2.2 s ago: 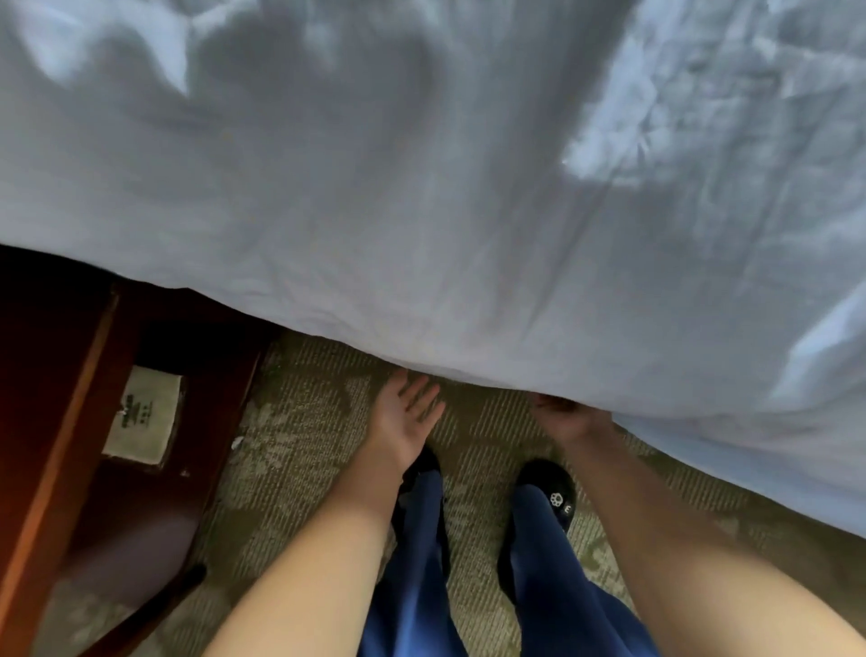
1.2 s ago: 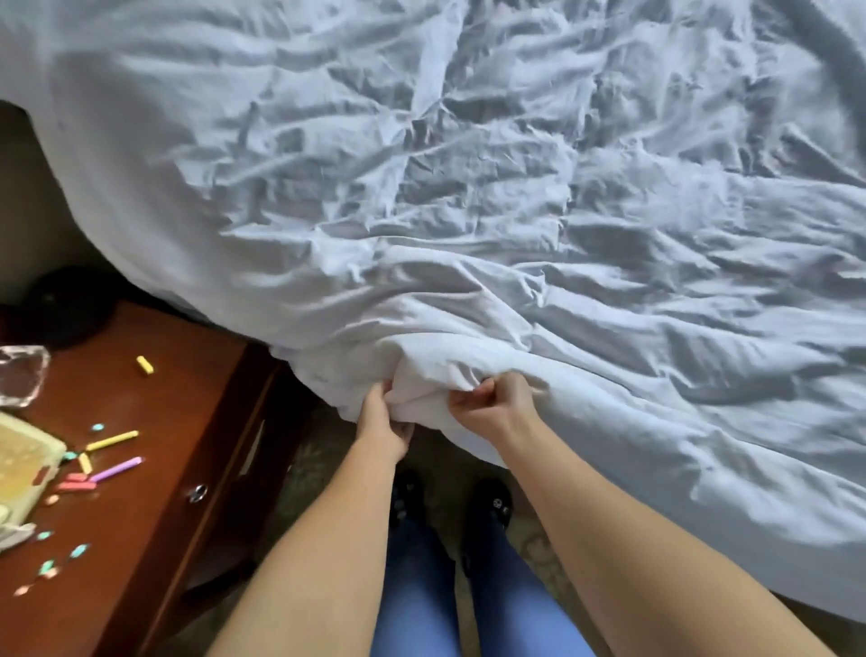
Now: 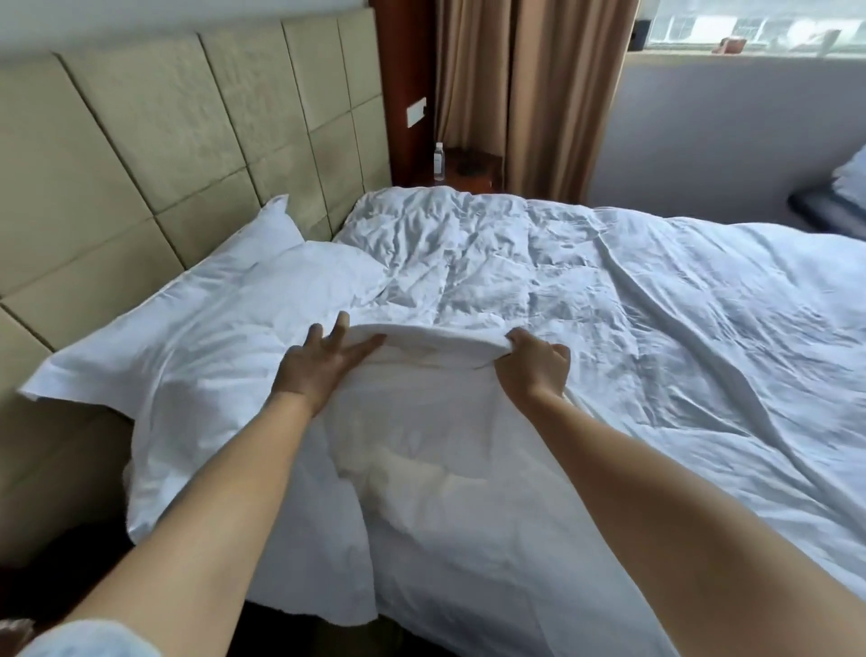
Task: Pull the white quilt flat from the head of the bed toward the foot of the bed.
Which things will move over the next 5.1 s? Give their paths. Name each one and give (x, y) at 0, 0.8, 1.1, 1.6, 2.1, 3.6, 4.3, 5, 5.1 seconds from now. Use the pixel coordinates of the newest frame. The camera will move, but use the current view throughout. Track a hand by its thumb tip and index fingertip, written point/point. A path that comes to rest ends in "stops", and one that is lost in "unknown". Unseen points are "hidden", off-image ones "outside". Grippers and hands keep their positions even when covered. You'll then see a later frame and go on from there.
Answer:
white quilt: (555, 345) (519, 306) (495, 310) (450, 325) (390, 303) (376, 264) (337, 241) (328, 276) (324, 273)
left hand: (327, 357)/(385, 320) (405, 343)/(427, 329) (389, 390)/(396, 356) (314, 451)/(313, 415) (235, 372)/(236, 365) (227, 311)/(236, 292) (130, 232)/(135, 238) (145, 387)/(155, 376) (144, 382)/(150, 375)
right hand: (519, 358)/(506, 346) (476, 360)/(482, 336) (430, 383)/(437, 366) (313, 397)/(327, 420) (279, 262)/(267, 263) (257, 289)/(261, 296) (228, 196)/(223, 201) (205, 322)/(195, 308) (210, 313)/(216, 311)

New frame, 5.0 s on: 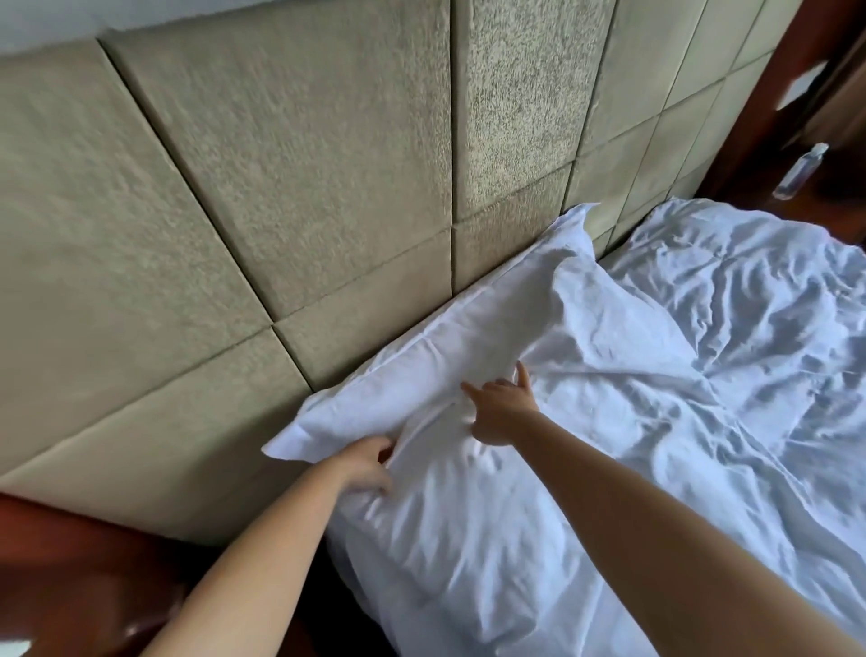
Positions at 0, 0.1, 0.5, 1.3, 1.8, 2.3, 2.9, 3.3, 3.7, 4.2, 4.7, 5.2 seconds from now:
white quilt: (704, 447) (705, 448) (757, 467) (844, 472) (805, 444) (826, 439) (771, 406) (737, 407) (750, 388) (752, 388) (749, 434) (743, 500)
left hand: (385, 494)/(394, 462) (386, 491)/(395, 481) (411, 416)/(409, 437) (548, 409)/(513, 369) (542, 385)/(534, 396) (588, 447)/(608, 398) (426, 377)/(438, 378) (488, 379)/(477, 365) (543, 334)/(520, 290) (532, 303)/(509, 308) (439, 459)/(452, 442) (414, 407)/(414, 402)
right hand: (475, 418)/(464, 378) (487, 410)/(487, 394) (556, 394)/(581, 369) (700, 343)/(737, 289) (570, 327)/(625, 336) (632, 367)/(654, 354) (498, 314)/(513, 308) (563, 324)/(588, 299) (574, 341)/(597, 341) (556, 319)/(595, 291) (508, 384)/(526, 362) (497, 393)/(515, 369)

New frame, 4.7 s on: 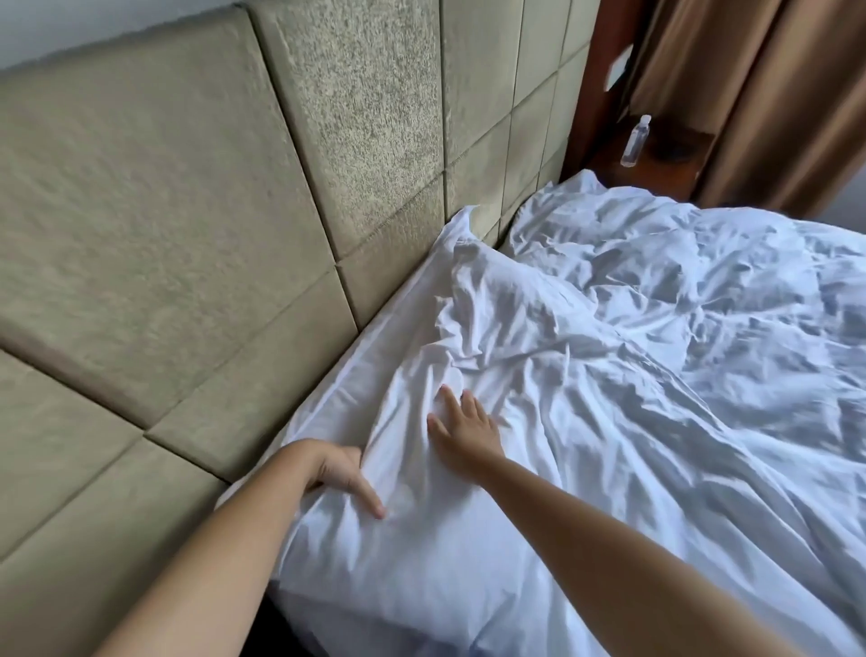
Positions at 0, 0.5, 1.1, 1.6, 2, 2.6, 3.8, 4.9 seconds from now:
white quilt: (649, 406) (659, 476) (717, 547) (740, 493) (703, 422) (676, 346) (708, 366) (750, 439)
left hand: (378, 524)/(389, 497) (334, 483)/(335, 474) (332, 535)/(304, 569) (385, 504)/(365, 461) (463, 393)/(439, 368) (497, 302)/(485, 300) (524, 341)/(529, 319) outside
right hand: (432, 415)/(445, 385) (420, 438)/(433, 403) (434, 569)/(435, 526) (487, 528)/(490, 477) (503, 410)/(509, 382) (531, 325)/(567, 305) (556, 358)/(569, 333) outside

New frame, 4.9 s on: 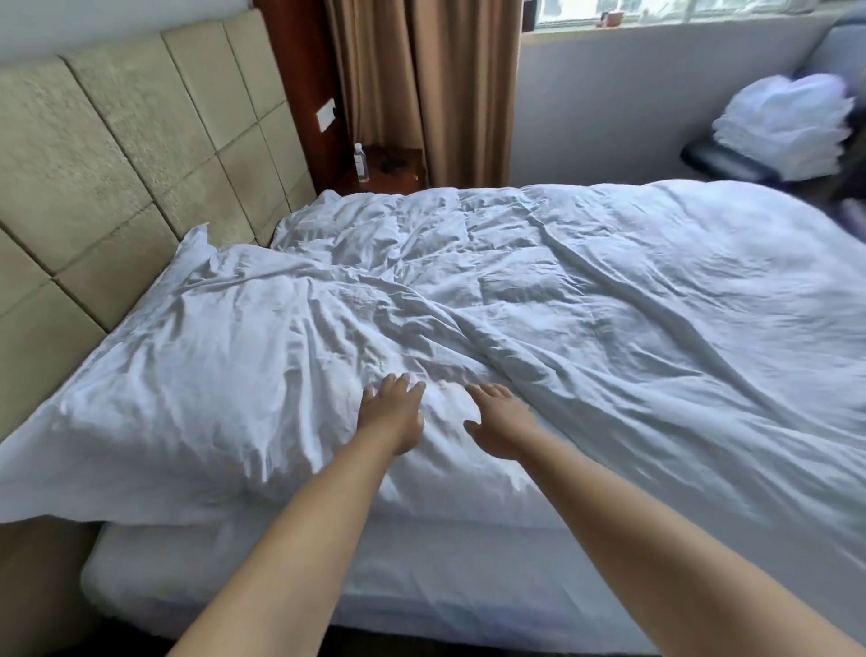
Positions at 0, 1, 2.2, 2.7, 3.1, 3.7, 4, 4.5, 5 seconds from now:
white quilt: (514, 332) (514, 332) (678, 354) (728, 299) (730, 330) (759, 363) (759, 363) (818, 347) outside
left hand: (415, 408)/(419, 377) (770, 552)/(747, 508) (777, 473)/(765, 484) (862, 322)/outside outside outside outside outside outside
right hand: (464, 419)/(468, 382) (837, 559)/(811, 511) (819, 552)/(812, 490) outside outside outside outside outside outside

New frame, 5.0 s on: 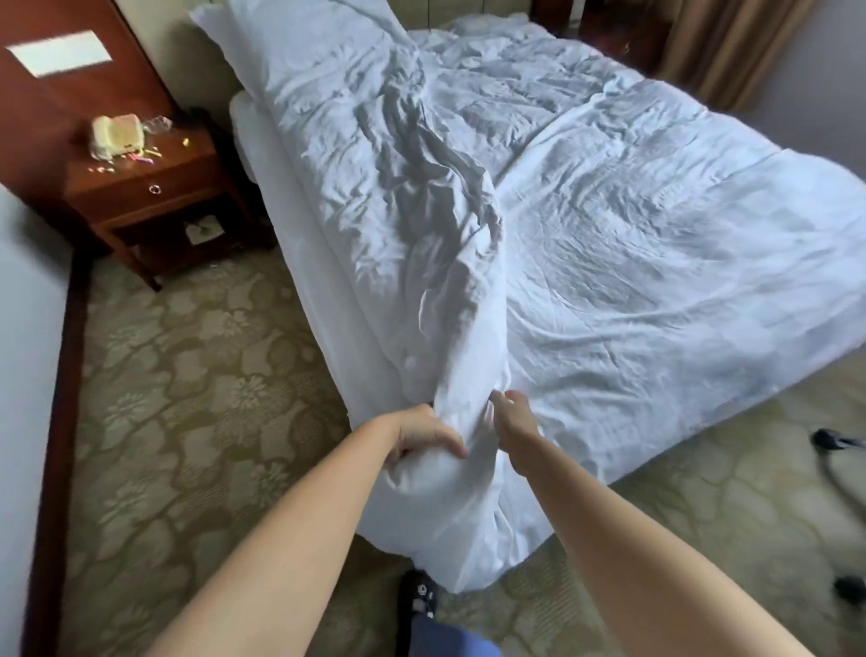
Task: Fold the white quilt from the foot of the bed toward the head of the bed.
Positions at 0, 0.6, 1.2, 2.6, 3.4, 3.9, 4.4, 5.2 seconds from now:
white quilt: (528, 217) (588, 207) (667, 206) (644, 210) (735, 198) (699, 196) (730, 204) (785, 218)
left hand: (472, 460)/(467, 433) (588, 441)/(497, 415) (820, 547)/(790, 507) (752, 481)/(723, 472) outside (785, 469)/(717, 410) (815, 521)/(805, 518) outside
right hand: (487, 381)/(488, 393) (622, 416)/(605, 412) (707, 429)/(709, 449) (690, 485)/(684, 480) outside outside (865, 415)/(826, 415) outside

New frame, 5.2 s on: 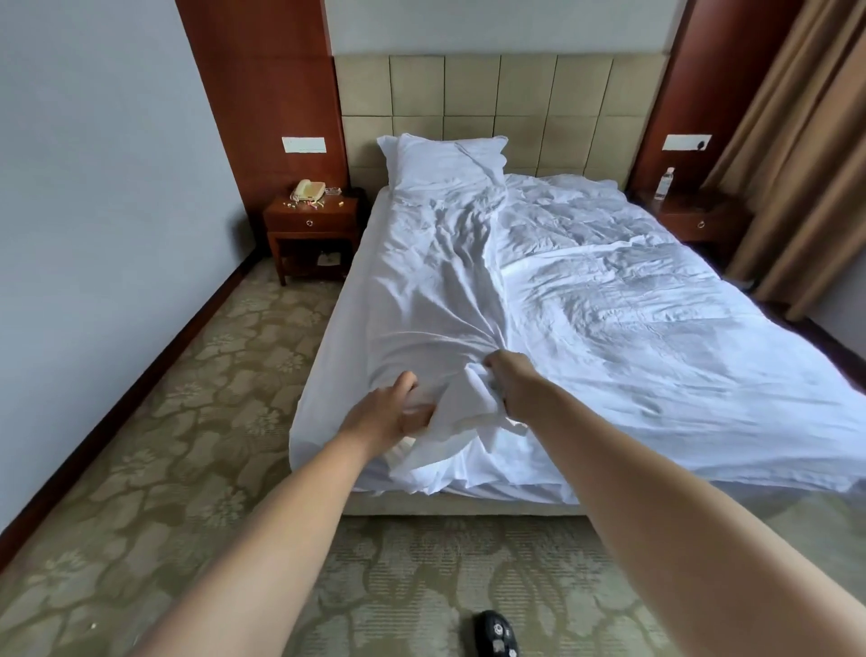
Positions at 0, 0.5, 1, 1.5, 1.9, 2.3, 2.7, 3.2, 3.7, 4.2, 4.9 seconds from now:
white quilt: (548, 291) (540, 284) (540, 286) (545, 292) (544, 288) (563, 288) (673, 266) (690, 291) (669, 294) (677, 302) (690, 309)
left hand: (430, 410)/(407, 402) (367, 391)/(384, 374) (403, 456)/(413, 458) (414, 493)/(411, 483) (438, 416)/(427, 423) (394, 420)/(403, 413) (482, 354)/(460, 344) (508, 445)/(504, 417) (464, 448)/(470, 442) (474, 461)/(470, 455) (480, 481)/(487, 465)
right hand: (486, 371)/(481, 372) (452, 336)/(443, 330) (473, 324)/(465, 322) (452, 331)/(445, 335) (428, 318)/(410, 311) (512, 383)/(514, 409) (604, 208)/(595, 212) (654, 423)/(648, 438) (661, 464)/(656, 470) (685, 436)/(681, 446) (678, 407)/(681, 420)

